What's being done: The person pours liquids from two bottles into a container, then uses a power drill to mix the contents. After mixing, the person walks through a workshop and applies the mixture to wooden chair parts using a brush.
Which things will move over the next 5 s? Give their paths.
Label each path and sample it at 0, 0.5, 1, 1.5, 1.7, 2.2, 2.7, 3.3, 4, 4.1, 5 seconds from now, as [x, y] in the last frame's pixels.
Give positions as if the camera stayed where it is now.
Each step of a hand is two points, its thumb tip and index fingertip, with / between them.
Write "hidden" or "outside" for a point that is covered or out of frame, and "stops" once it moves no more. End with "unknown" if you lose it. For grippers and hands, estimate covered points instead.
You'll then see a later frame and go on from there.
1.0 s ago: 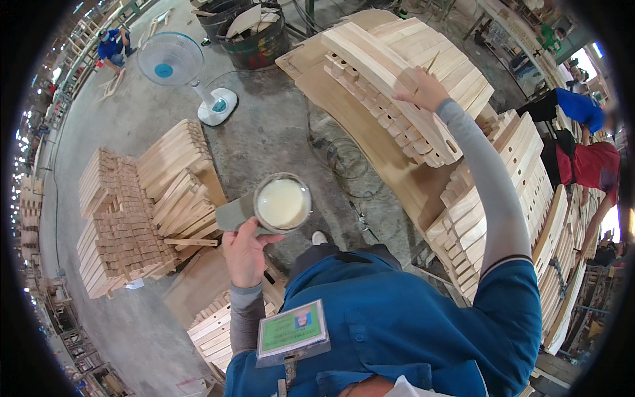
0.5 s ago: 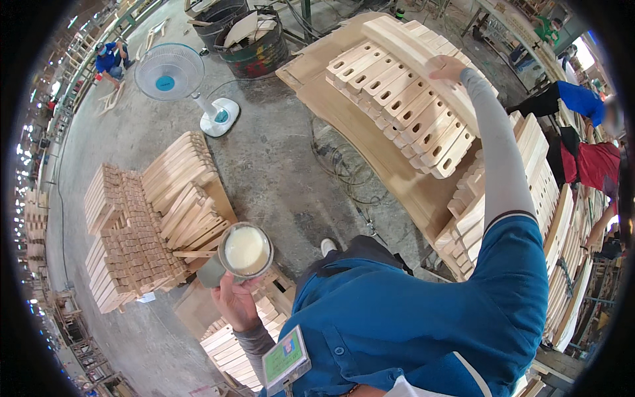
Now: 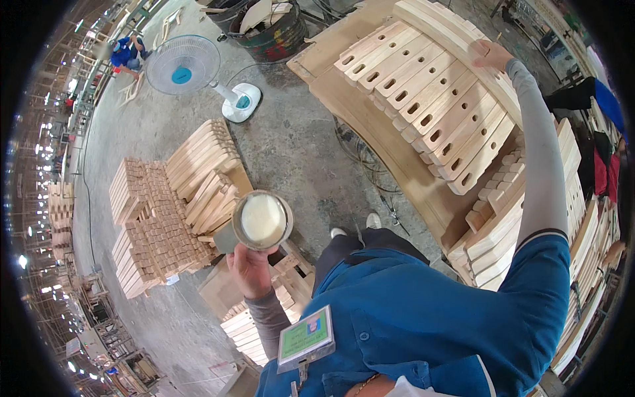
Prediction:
cup of white glue: [263, 219] [256, 88] [289, 34] [344, 26] [361, 26] [360, 27] hidden hidden hidden hidden hidden
small bunch of curved wooden slats: [461, 48] [468, 54] [471, 65] [437, 22] [437, 22] [437, 22] hidden hidden hidden hidden hidden
thin glue brush: [497, 39] [501, 42] [509, 49] [443, 39] [417, 38] [358, 43] hidden hidden hidden hidden hidden
left hand: [239, 243]/[241, 232] [238, 116]/[244, 106] [274, 44]/[279, 43] [334, 29]/[335, 30] [347, 29]/[346, 32] [244, 91]/[244, 94] [229, 202]/[222, 196] [207, 199]/[203, 203] [207, 214]/[210, 223] [219, 216]/[225, 224] [158, 246]/[165, 252]
right hand: [476, 65]/[480, 41] [485, 74]/[487, 46] [495, 90]/[493, 56] [434, 35]/[437, 15] [360, 34]/[357, 27] [351, 62]/[350, 61] [334, 64]/[325, 61] [230, 116]/[229, 117] [187, 136]/[187, 137] [190, 137]/[192, 138] [146, 206]/[147, 200]

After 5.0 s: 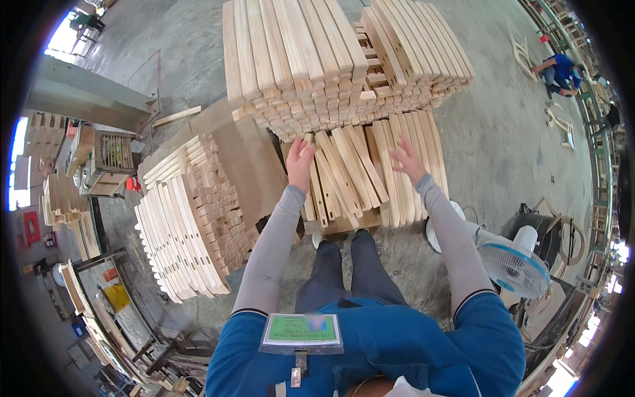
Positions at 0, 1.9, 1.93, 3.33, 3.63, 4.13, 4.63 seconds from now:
large bundle of curved wooden slats: [329, 38] [343, 78] [344, 80] [353, 111] [354, 124] [357, 125] [347, 90]
left hand: [309, 145]/[299, 138] [303, 114]/[316, 114] [307, 105]/[318, 106] [319, 133]/[332, 132] [323, 152]/[334, 154] [329, 154]/[337, 150] [322, 101]/[334, 101]
right hand: [390, 150]/[400, 134] [382, 96]/[374, 90] [382, 94]/[374, 89] [391, 109]/[373, 112] [393, 119]/[377, 122] [400, 126]/[381, 129] [390, 87]/[373, 88]

